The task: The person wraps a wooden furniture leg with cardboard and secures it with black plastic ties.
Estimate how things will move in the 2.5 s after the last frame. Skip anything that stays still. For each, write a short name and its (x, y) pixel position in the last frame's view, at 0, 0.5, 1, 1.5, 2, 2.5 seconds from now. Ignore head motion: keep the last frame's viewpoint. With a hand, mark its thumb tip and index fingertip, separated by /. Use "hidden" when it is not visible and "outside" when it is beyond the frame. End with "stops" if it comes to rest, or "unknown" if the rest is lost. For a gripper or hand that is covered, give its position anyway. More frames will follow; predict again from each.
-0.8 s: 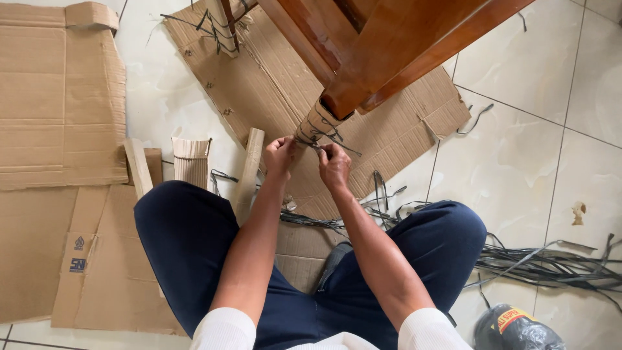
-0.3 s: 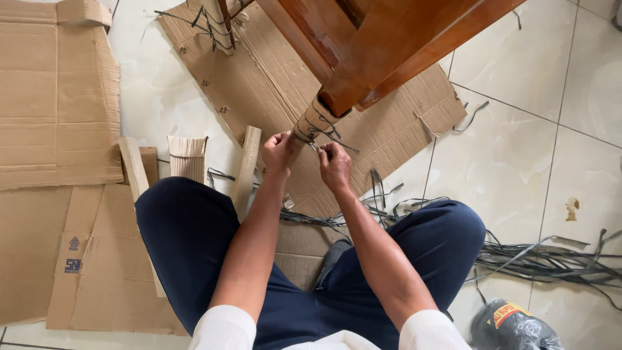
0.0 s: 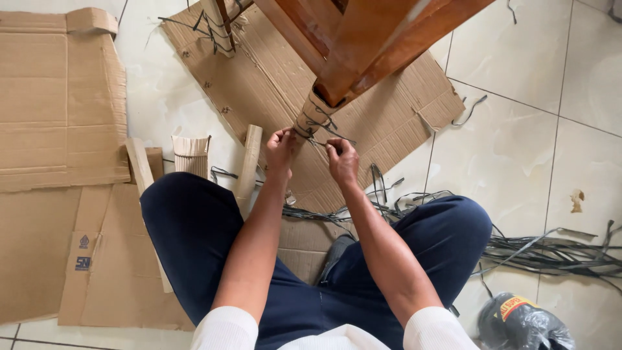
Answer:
black plastic tie: (311, 139) (311, 126) stops
black plastic tie: hidden hidden (368, 197) (368, 197) (368, 194) (380, 186)
left hand: (288, 131)/(291, 130) (298, 138)/(300, 133) (333, 155)/(333, 155) (348, 161)/(346, 162) (346, 161)/(344, 161) (371, 171)/(364, 179)
right hand: (328, 144)/(330, 142) (365, 146)/(365, 141) (386, 181)/(388, 177) (376, 201)/(371, 194) (378, 199)/(369, 193) (379, 185)/(376, 181)

